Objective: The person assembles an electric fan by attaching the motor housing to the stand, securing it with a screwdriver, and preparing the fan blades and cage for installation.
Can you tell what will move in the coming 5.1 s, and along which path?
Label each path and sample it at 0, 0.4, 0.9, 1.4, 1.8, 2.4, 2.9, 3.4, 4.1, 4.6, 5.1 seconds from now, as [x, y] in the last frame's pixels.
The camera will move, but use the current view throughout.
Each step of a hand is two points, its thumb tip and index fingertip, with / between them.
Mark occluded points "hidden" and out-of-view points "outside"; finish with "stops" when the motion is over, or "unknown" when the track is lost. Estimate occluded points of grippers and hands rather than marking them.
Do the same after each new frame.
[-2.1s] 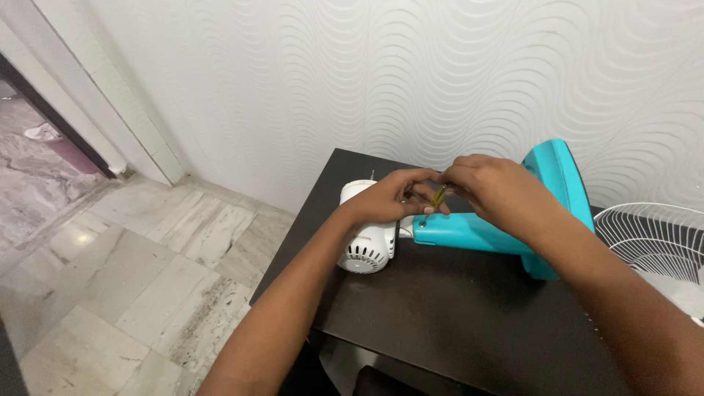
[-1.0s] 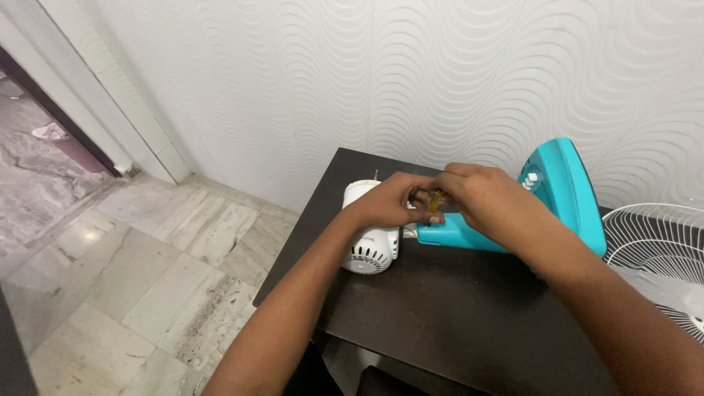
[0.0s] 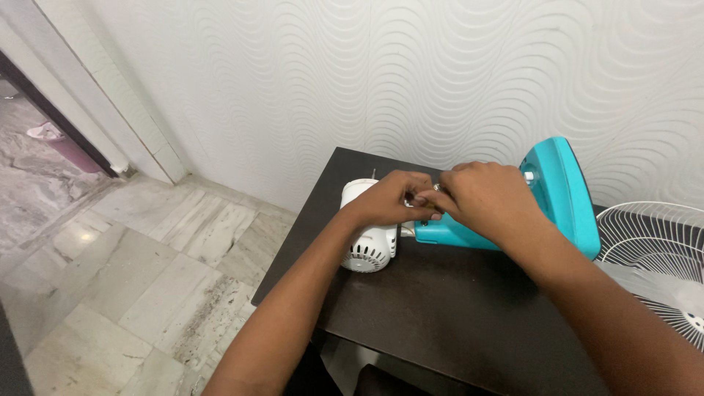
teal fan stand with white motor housing: [471, 238] [472, 237] [468, 235] [469, 238] [468, 235] [469, 239] [482, 226] [478, 222] [475, 227] [487, 220] [500, 229]
yellow screwdriver: [433, 198] [437, 200] [435, 192] [433, 198] [431, 203] [431, 211] [469, 255] [501, 298] stops
left hand: [439, 220]/[427, 213] [435, 218]/[435, 208] [437, 217]/[435, 206] [436, 225]/[425, 217] [435, 220]/[434, 210] [421, 227]/[431, 211] [426, 227]/[429, 203] [413, 199]/[404, 175] [380, 209]/[350, 184] [388, 221]/[357, 174] [392, 237]/[361, 194]
right hand: [427, 199]/[457, 196] [438, 204]/[447, 192] [427, 201]/[439, 181] [431, 200]/[437, 191] [427, 191]/[454, 198] [428, 199]/[452, 197] [484, 255]/[475, 242] [492, 297]/[495, 283] [551, 230]/[578, 236] [557, 253]/[607, 237] [548, 269]/[581, 259]

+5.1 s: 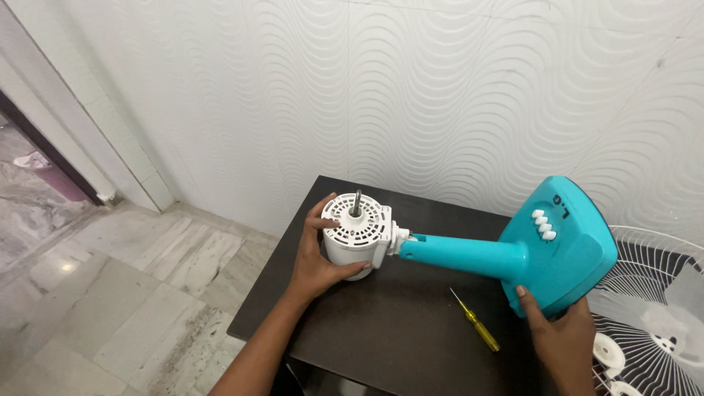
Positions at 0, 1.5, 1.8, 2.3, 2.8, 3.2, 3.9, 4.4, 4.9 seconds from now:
teal fan stand with white motor housing: [471, 255] [469, 261] [480, 261] [475, 254] [474, 258] [478, 258] [481, 254] [456, 266] [455, 266]
yellow screwdriver: [477, 323] [477, 323] [477, 323] [477, 323] [477, 323] [469, 320] [518, 271] [559, 231] [543, 207]
left hand: [367, 265]/[336, 223] [380, 241]/[364, 199] [374, 230]/[359, 197] [375, 227]/[360, 197] [379, 220]/[363, 195] [379, 249]/[350, 185] [383, 257]/[340, 183] [372, 236]/[344, 201] [353, 240]/[331, 214]
right hand: [519, 294]/[549, 283] [649, 362]/[660, 350] [625, 361]/[638, 346] [618, 361]/[629, 347] [567, 345]/[579, 347] [469, 332]/[472, 318] [536, 294]/[584, 281] [514, 257]/[558, 247] [511, 238]/[547, 228]

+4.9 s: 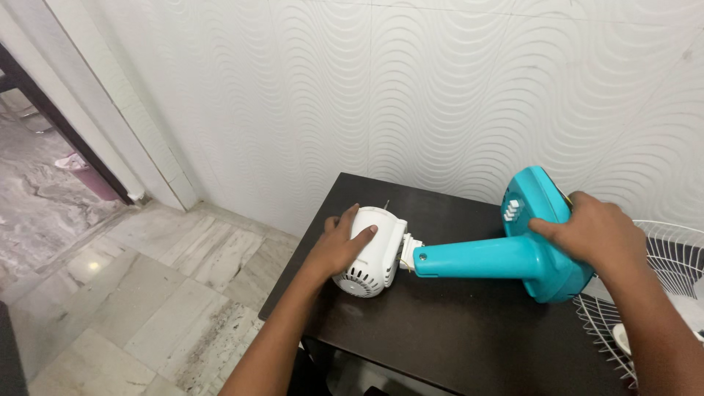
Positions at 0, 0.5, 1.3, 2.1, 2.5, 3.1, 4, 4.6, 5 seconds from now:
teal fan stand with white motor housing: [475, 259] [480, 261] [466, 261] [461, 263] [458, 264] [458, 267] [457, 265] [455, 266] [471, 260]
yellow screwdriver: [567, 199] [518, 206] [438, 217] [428, 220] [431, 211] [431, 215] [427, 216] [429, 217] [407, 195]
left hand: [374, 231]/[353, 207] [415, 278]/[414, 241] [418, 275]/[419, 238] [420, 276]/[419, 239] [439, 240]/[432, 221] [437, 240]/[434, 220] [433, 237]/[441, 196] [435, 243]/[448, 212] [422, 205]/[429, 195]
right hand: [533, 231]/[571, 221] [541, 238]/[584, 224] [449, 214]/[449, 198] [434, 219]/[432, 197] [426, 218]/[432, 201] [418, 219]/[439, 212] [421, 215]/[429, 202] [422, 221]/[442, 218] [431, 282]/[428, 273]

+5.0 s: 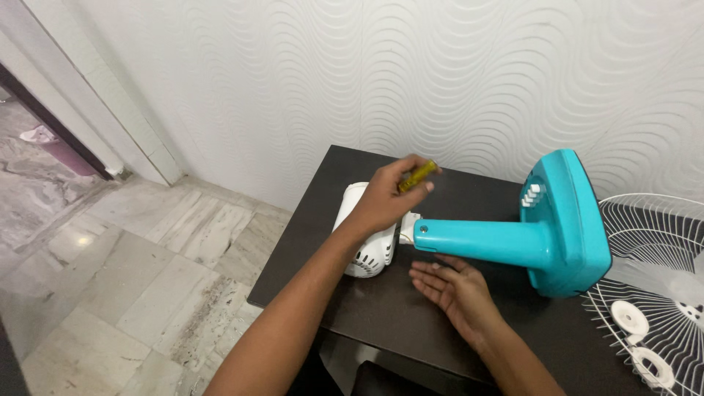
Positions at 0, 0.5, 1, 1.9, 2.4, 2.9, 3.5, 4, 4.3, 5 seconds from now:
teal fan stand with white motor housing: [479, 240] [479, 240] [482, 248] [480, 245] [481, 247] [478, 248] [480, 247] [479, 245] [466, 250] [476, 249]
yellow screwdriver: [415, 178] [420, 196] [424, 201] [428, 201] [424, 200] [431, 207] [436, 204] [425, 206] [426, 208] [420, 206]
left hand: [431, 187]/[436, 176] [438, 204]/[439, 186] [443, 209]/[442, 197] [439, 203]/[433, 197] [437, 204]/[433, 196] [444, 216]/[441, 203] [437, 212]/[449, 176] [453, 220]/[456, 205] [449, 232]/[454, 210] [443, 228]/[453, 206]
right hand: [438, 265]/[433, 256] [431, 254]/[416, 247] [454, 249]/[443, 240] [454, 248]/[447, 242] [455, 248]/[447, 243] [453, 249]/[446, 242] [453, 249]/[445, 243] [454, 249]/[439, 244] [461, 231]/[460, 217] [431, 202]/[459, 195]

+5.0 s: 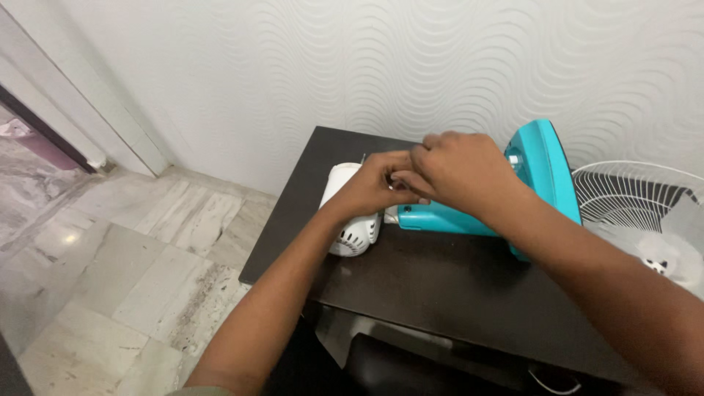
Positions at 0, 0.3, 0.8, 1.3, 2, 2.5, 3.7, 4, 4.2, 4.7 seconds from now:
teal fan stand with white motor housing: [453, 221] [453, 224] [456, 225] [458, 226] [456, 227] [457, 224] [457, 219] [456, 216] [455, 217] [457, 188]
yellow screwdriver: [397, 183] [413, 189] [414, 192] [413, 193] [409, 194] [415, 185] [618, 193] [595, 208] [582, 217] [556, 234]
left hand: [421, 203]/[429, 180] [414, 210]/[422, 191] [416, 207]/[424, 179] [410, 213]/[429, 180] [415, 213]/[429, 186] [420, 205]/[426, 177] [357, 175]/[316, 151] [366, 198]/[337, 172] [364, 197]/[337, 175] [365, 199]/[324, 164]
right hand: [407, 177]/[435, 169] [418, 195]/[416, 187] [419, 188]/[413, 174] [423, 192]/[415, 177] [426, 194]/[429, 193] [405, 196]/[396, 172] [659, 162]/[629, 155] [574, 180]/[583, 186] [528, 197]/[555, 214] [515, 228]/[527, 222]

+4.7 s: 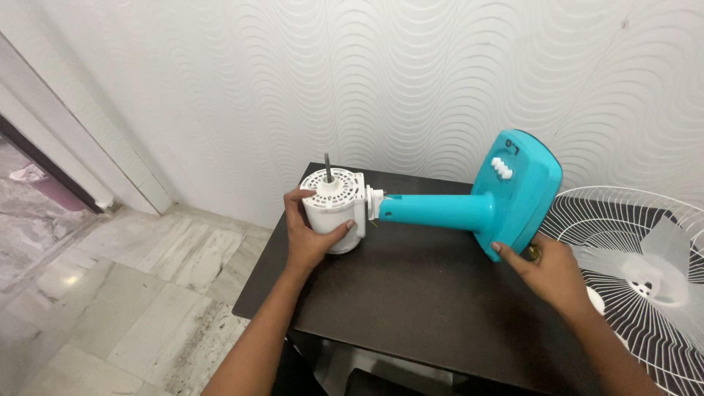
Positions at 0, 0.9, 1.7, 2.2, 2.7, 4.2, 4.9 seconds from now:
teal fan stand with white motor housing: [436, 210] [437, 221] [441, 218] [443, 220] [439, 221] [429, 220] [423, 220]
yellow screwdriver: [533, 252] [536, 267] [536, 267] [541, 279] [423, 191] [373, 170] [361, 171]
left hand: [350, 223]/[311, 190] [357, 229]/[299, 180] [361, 224]/[313, 176] [364, 226]/[320, 177] [365, 235]/[317, 188] stops
right hand: [493, 247]/[507, 242] [497, 264]/[524, 259] [499, 262]/[528, 263] [526, 282]/[550, 275] [431, 187]/[432, 171] [376, 163]/[372, 150] [354, 174]/[360, 163]

